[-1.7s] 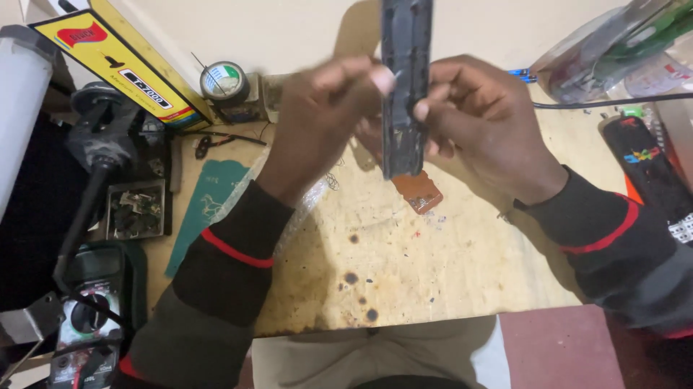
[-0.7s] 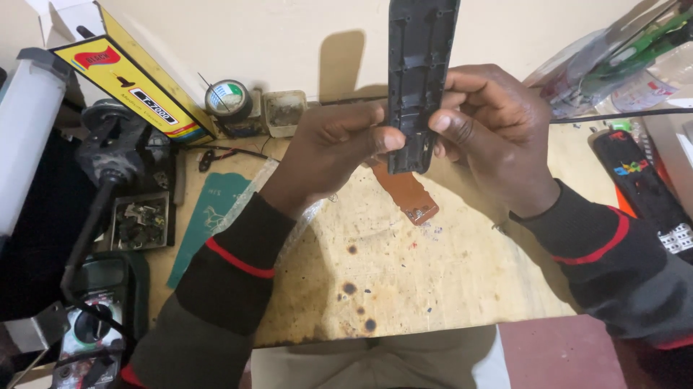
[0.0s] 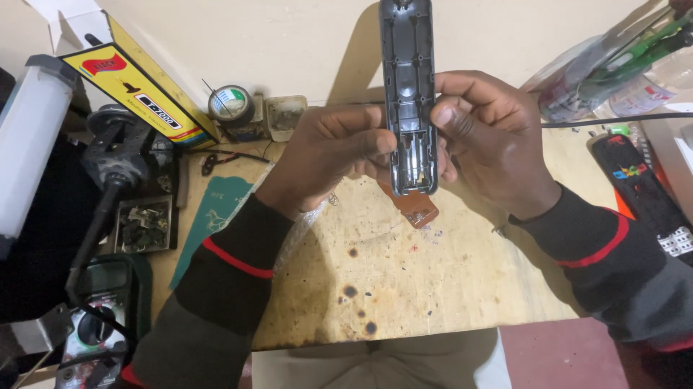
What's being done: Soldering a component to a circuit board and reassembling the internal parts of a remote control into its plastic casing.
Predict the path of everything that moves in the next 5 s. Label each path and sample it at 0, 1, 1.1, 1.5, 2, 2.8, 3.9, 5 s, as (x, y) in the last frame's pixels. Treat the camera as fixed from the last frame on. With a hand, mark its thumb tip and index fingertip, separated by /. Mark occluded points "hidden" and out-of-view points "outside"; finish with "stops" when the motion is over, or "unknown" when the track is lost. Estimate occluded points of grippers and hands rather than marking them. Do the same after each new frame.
black remote back casing: (409, 95) (379, 104) (378, 102) (382, 105) (382, 105) (363, 89) (368, 94) (412, 71)
black remote front casing with buttons: (639, 194) (612, 158) (611, 156) (606, 148) (579, 150) (466, 135) (452, 183) (444, 206)
left hand: (395, 140)/(402, 147) (402, 143)/(399, 124) (399, 141)/(399, 126) (403, 142)/(398, 138) (403, 142)/(399, 137) (385, 123)/(374, 123) (387, 125)/(383, 123) (425, 102)/(432, 93)
right hand: (438, 114)/(425, 89) (493, 111)/(519, 138) (535, 140)/(557, 144) (600, 183)/(618, 181) (597, 168)/(619, 173) (428, 114)/(454, 92) (444, 136)/(460, 138) (416, 98)/(407, 114)

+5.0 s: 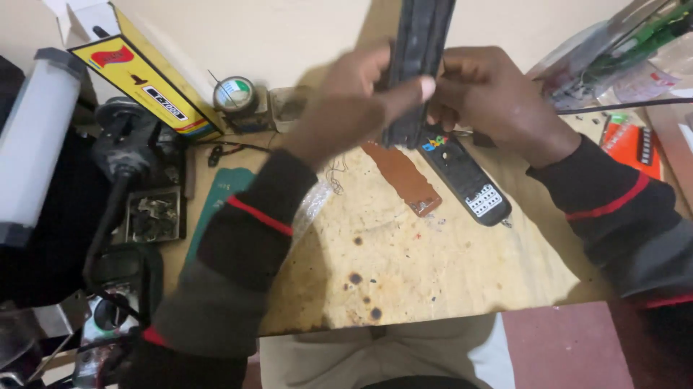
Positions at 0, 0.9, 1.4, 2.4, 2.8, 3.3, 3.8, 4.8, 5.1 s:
black remote back casing: (418, 54) (383, 66) (391, 96) (382, 100) (389, 103) (390, 100) (390, 101) (295, 61) (332, 70)
brown and green circuit board: (400, 173) (400, 173) (400, 173) (400, 173) (400, 173) (400, 173) (400, 173) (406, 155) (424, 90)
left hand: (432, 85)/(438, 77) (390, 91)/(390, 97) (400, 116)/(402, 103) (379, 80)/(407, 110) (378, 78)/(392, 122) (380, 81)/(413, 115) (379, 84)/(415, 104) (309, 58)/(327, 51) (356, 67)/(363, 71)
right hand: (422, 82)/(413, 99) (392, 156)/(390, 152) (411, 122)/(409, 126) (412, 117)/(409, 127) (418, 111)/(418, 130) (417, 116)/(414, 131) (416, 116)/(417, 134) (403, 148)/(424, 165) (433, 89)/(451, 107)

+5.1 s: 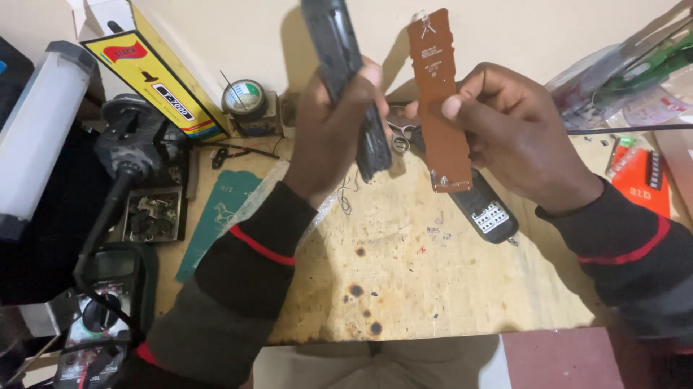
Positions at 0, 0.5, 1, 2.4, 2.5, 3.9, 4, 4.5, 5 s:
black remote back casing: (346, 78) (357, 92) (360, 91) (380, 102) (381, 102) (379, 115) (379, 96) (393, 124) (412, 133)
brown and green circuit board: (439, 103) (466, 80) (471, 86) (432, 95) (420, 92) (397, 120) (399, 124) (410, 133) (430, 127)
left hand: (371, 76)/(377, 80) (387, 77)/(397, 120) (382, 84)/(399, 110) (415, 106)/(413, 110) (415, 106)/(413, 105) (374, 84)/(396, 61) (403, 92)/(414, 118) (432, 109)/(448, 101) (450, 147)/(446, 117)
right hand: (448, 102)/(465, 120) (441, 138)/(439, 105) (437, 146)/(449, 125) (416, 153)/(432, 132) (413, 152)/(426, 129) (397, 171)/(405, 137) (397, 171)/(407, 141) (442, 118)/(441, 104) (430, 131)/(450, 82)

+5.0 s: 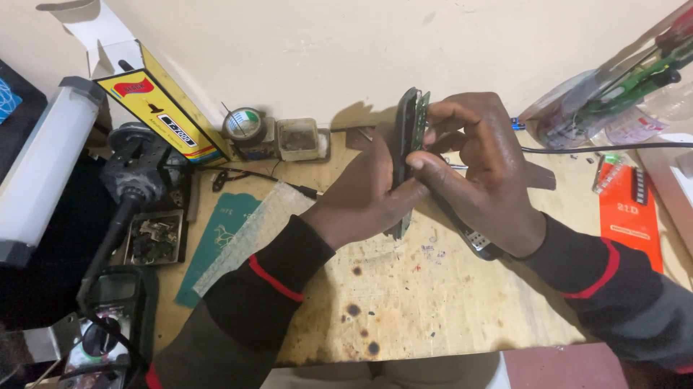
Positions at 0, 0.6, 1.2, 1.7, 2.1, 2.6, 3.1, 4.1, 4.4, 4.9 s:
black remote back casing: (400, 158) (410, 165) (413, 164) (404, 151) (399, 142) (410, 157) (413, 164) (420, 164) stops
brown and green circuit board: (416, 153) (423, 153) (432, 161) (450, 154) (452, 165) (436, 166) (435, 167) (437, 162) (437, 157) (439, 156)
left hand: (435, 171)/(432, 142) (458, 225)/(441, 111) (449, 203)/(439, 113) (438, 187)/(435, 110) (409, 144)/(430, 105) (395, 130)/(387, 179) (398, 132)/(400, 172) (412, 133)/(410, 67) (410, 132)/(418, 76) (415, 135)/(422, 80)
right hand: (417, 155)/(433, 111) (420, 150)/(440, 97) (429, 144)/(445, 92) (445, 130)/(484, 87) (438, 140)/(450, 104) (419, 151)/(430, 113) (417, 152)/(431, 113) (419, 144)/(431, 110) (422, 142)/(434, 113) (424, 142)/(438, 113)

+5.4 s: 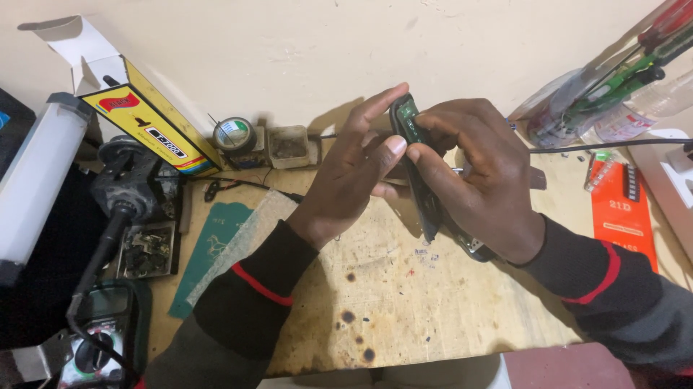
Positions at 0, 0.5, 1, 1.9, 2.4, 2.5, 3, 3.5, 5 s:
black remote back casing: (413, 171) (416, 175) (417, 179) (371, 146) (368, 137) (368, 137) (371, 136) (381, 130) (391, 138)
brown and green circuit board: (427, 160) (425, 162) (422, 161) (393, 153) (392, 138) (393, 136) (396, 134) (392, 120) (398, 121)
left hand: (398, 142)/(405, 87) (391, 138)/(397, 96) (390, 143)/(395, 104) (338, 105)/(342, 84) (333, 102)/(326, 71) (335, 102)/(326, 70) (335, 100)/(326, 68) (348, 110)/(330, 60) (361, 120)/(347, 66)
right hand: (413, 145)/(420, 120) (414, 146)/(415, 124) (409, 148)/(414, 125) (401, 175)/(384, 133) (428, 174)/(383, 116) (433, 163)/(388, 113) (422, 185)/(388, 113) (428, 156)/(399, 103) (443, 147)/(404, 112)

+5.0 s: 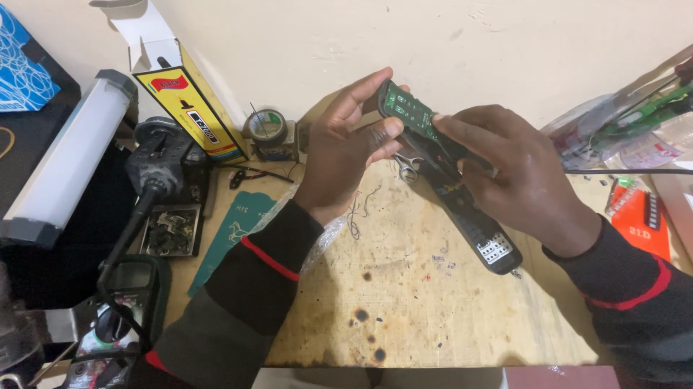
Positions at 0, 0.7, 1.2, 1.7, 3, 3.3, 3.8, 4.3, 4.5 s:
black remote back casing: (424, 145) (415, 143) (407, 139) (403, 140) (415, 147) (416, 148) (413, 145) (404, 147) (404, 149)
brown and green circuit board: (432, 129) (425, 133) (412, 128) (421, 129) (430, 133) (431, 130) (428, 132) (418, 137) (418, 140)
left hand: (400, 124)/(390, 71) (396, 119)/(385, 70) (400, 122)/(385, 79) (376, 103)/(370, 73) (373, 110)/(378, 101) (373, 110)/(379, 102) (372, 107)/(376, 104) (367, 111)/(371, 114) (366, 114)/(369, 118)
right hand: (473, 158)/(440, 121) (458, 169)/(430, 128) (448, 180)/(430, 134) (491, 183)/(479, 154) (494, 175)/(484, 157) (499, 164)/(492, 150) (487, 169)/(485, 156) (484, 177)/(474, 172) (492, 184)/(477, 175)

